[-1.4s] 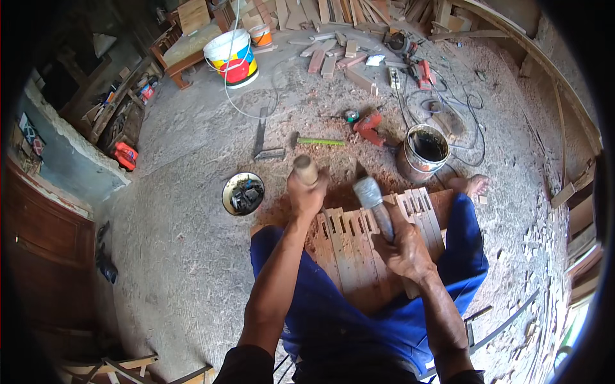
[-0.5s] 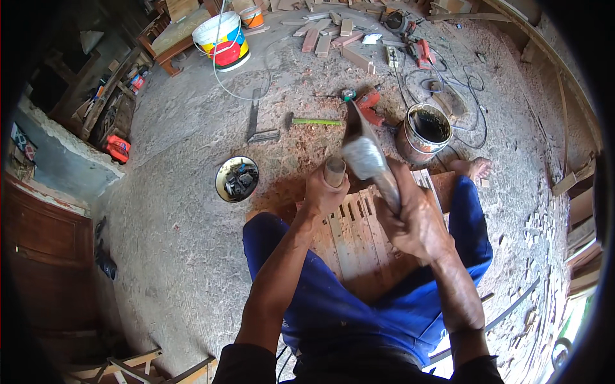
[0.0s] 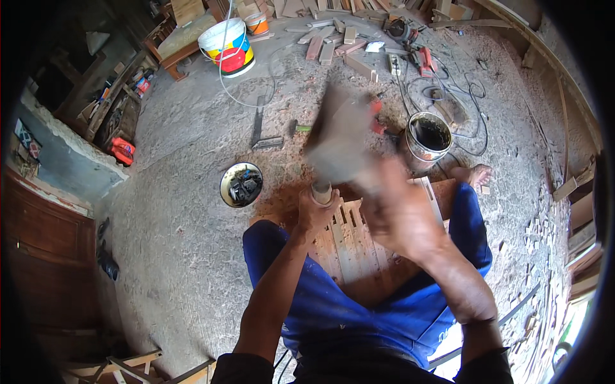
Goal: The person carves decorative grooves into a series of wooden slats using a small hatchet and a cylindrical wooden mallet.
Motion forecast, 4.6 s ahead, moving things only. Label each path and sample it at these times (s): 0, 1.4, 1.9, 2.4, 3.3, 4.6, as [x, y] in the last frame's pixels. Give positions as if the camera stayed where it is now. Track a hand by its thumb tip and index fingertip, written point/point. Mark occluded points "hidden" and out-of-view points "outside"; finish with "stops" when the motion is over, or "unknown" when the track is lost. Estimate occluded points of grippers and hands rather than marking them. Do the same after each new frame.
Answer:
small hatchet with wooden handle: [357, 163] [391, 249] [322, 193] [341, 195] [365, 214] [385, 245]
wide chisel with slim wooden handle: [321, 195] [292, 183] [309, 210] [322, 210] [307, 197] [326, 168]
left hand: [337, 191]/[333, 187] [311, 172]/[305, 175] [326, 187]/[317, 178] [345, 199]/[334, 186] [323, 188]/[315, 189] [344, 170]/[325, 152]
right hand: [367, 214]/[368, 194] [382, 267]/[384, 252] [360, 209]/[334, 178] [365, 209]/[350, 181] [366, 236]/[365, 203] [376, 262]/[383, 241]

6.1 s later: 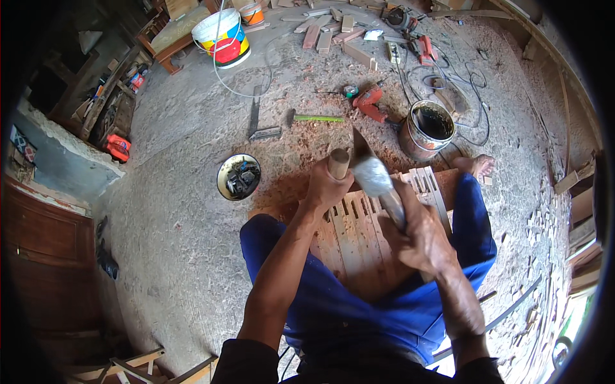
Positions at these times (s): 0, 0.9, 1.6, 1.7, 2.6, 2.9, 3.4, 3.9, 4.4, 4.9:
small hatchet with wooden handle: [386, 195] [372, 154] [377, 158] [358, 168] [374, 189] [355, 189] [406, 226] [395, 230] [373, 204] [376, 201]
wide chisel with slim wooden handle: [337, 168] [327, 186] [335, 180] [334, 188] [327, 181] [327, 204] [303, 154] [295, 171] [299, 185] [289, 181]
left hand: [354, 173]/[349, 166] [341, 183]/[337, 174] [345, 187]/[340, 175] [340, 190]/[337, 178] [340, 181]/[334, 176] [342, 201]/[338, 198] [337, 148]/[320, 138] [323, 159]/[316, 162] [325, 166]/[317, 169] [318, 169]/[311, 171]
right hand: [386, 228]/[388, 182] [380, 198]/[383, 162] [389, 211]/[382, 186] [384, 212]/[375, 188] [386, 219]/[381, 177] [380, 214]/[368, 183] [398, 248]/[403, 221] [388, 253]/[393, 224] [371, 230]/[372, 194] [370, 230]/[370, 197]

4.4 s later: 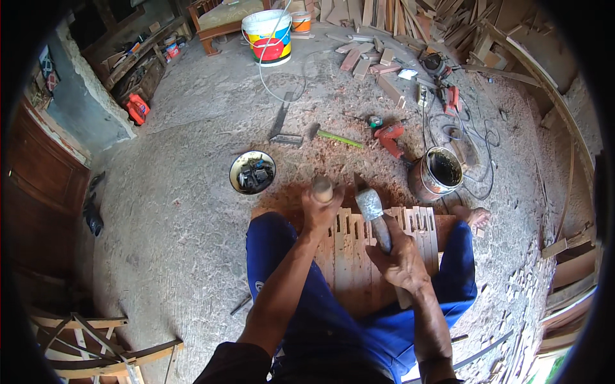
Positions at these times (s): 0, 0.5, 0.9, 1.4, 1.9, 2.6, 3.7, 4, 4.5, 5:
small hatchet with wooden handle: [379, 227] [384, 224] [370, 165] [362, 209] [372, 160] [384, 244] [382, 253] [386, 259] [388, 264] [390, 264]
wide chisel with slim wooden handle: [322, 193] [313, 188] [316, 191] [310, 182] [325, 195] [241, 205] [227, 295] stops
narrow chisel with thick mushroomed wooden handle: [241, 305] [241, 305] [241, 305] [241, 305] [241, 305] [241, 305] [219, 184] [304, 160] [330, 189] [324, 196]
left hand: [340, 183]/[332, 184] [331, 185]/[325, 185] [338, 188]/[330, 186] [333, 186]/[330, 183] [340, 195]/[335, 193] [267, 192]/[257, 180] [205, 187]/[198, 181] [315, 160]/[294, 147] [347, 192]/[337, 182] [345, 191]/[339, 193]
right hand: [371, 249]/[379, 217] [372, 248]/[379, 219] [379, 191]/[384, 156] [378, 235]/[373, 202] [375, 212]/[373, 186] [378, 260]/[387, 239] [371, 259]/[377, 252] [379, 259]/[379, 258] stops

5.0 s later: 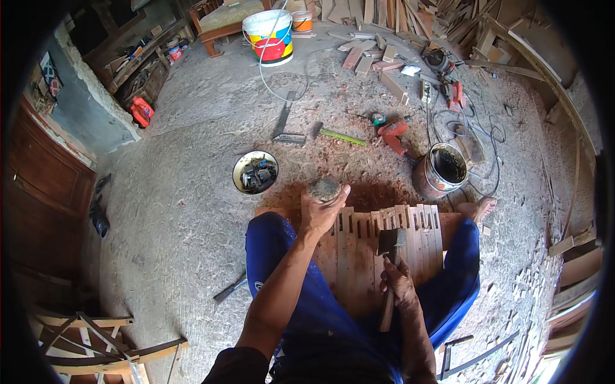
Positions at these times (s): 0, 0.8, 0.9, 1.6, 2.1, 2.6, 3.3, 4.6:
small hatchet with wooden handle: [393, 263] [394, 227] [354, 230] [362, 225] [380, 269] [382, 266] [331, 254] [347, 197]
narrow chisel with thick mushroomed wooden handle: [324, 194] [339, 228] [327, 241] [332, 225] [345, 215] [323, 185] [292, 217] [323, 196]
left hand: [346, 189]/[340, 191] [356, 217]/[351, 213] [350, 221]/[349, 211] [356, 217]/[349, 213] [369, 207]/[355, 209] [344, 180]/[336, 188] [321, 218]/[316, 212] [342, 184]/[334, 175]
right hand: [386, 260]/[385, 258] [381, 259]/[398, 212] [382, 269]/[379, 227] [377, 253]/[378, 229] [371, 285]/[373, 273] [373, 280]/[374, 270] [361, 273]/[359, 247] [376, 225]/[365, 190]

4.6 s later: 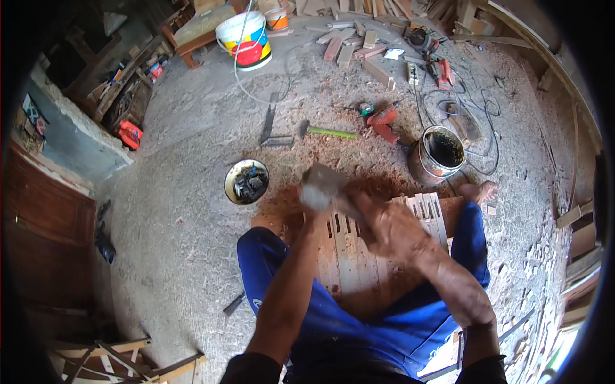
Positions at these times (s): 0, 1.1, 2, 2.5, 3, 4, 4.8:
small hatchet with wooden handle: [340, 200] [348, 138] [353, 128] [336, 156] [338, 160] [400, 212] [360, 271]
narrow chisel with thick mushroomed wooden handle: [315, 201] [317, 165] [319, 174] [321, 182] [323, 185] [325, 177] [275, 152]
left hand: [336, 184]/[327, 175] [333, 157]/[330, 157] [334, 160]/[334, 171] [334, 165]/[336, 173] [338, 168]/[334, 172] [333, 168]/[330, 176] [300, 138]/[292, 141]
right hand: [373, 225]/[358, 190] [368, 173]/[359, 144] [375, 158]/[365, 127] [360, 163]/[357, 153] [366, 171]/[359, 160] [388, 227]/[396, 210] [365, 284]/[364, 272]

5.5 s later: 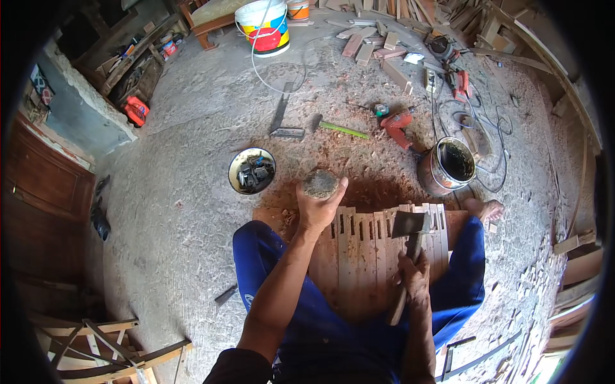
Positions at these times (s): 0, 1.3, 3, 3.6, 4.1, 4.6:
small hatchet with wooden handle: [413, 244] [361, 213] [381, 267] [382, 268] [379, 266] [359, 212]
narrow chisel with thick mushroomed wooden handle: [321, 188] [321, 206] [335, 153] [321, 171] [333, 176] [325, 207]
left hand: [339, 177]/[336, 189] [346, 193]/[343, 180] [357, 158]/[339, 137] [341, 166]/[337, 165] [352, 180]/[346, 175] [351, 206]/[348, 195]
right hand: [401, 253]/[405, 251] [375, 258]/[381, 208] [372, 282]/[378, 275] [374, 284]/[377, 273] [369, 283]/[375, 272] [376, 249]/[383, 213]

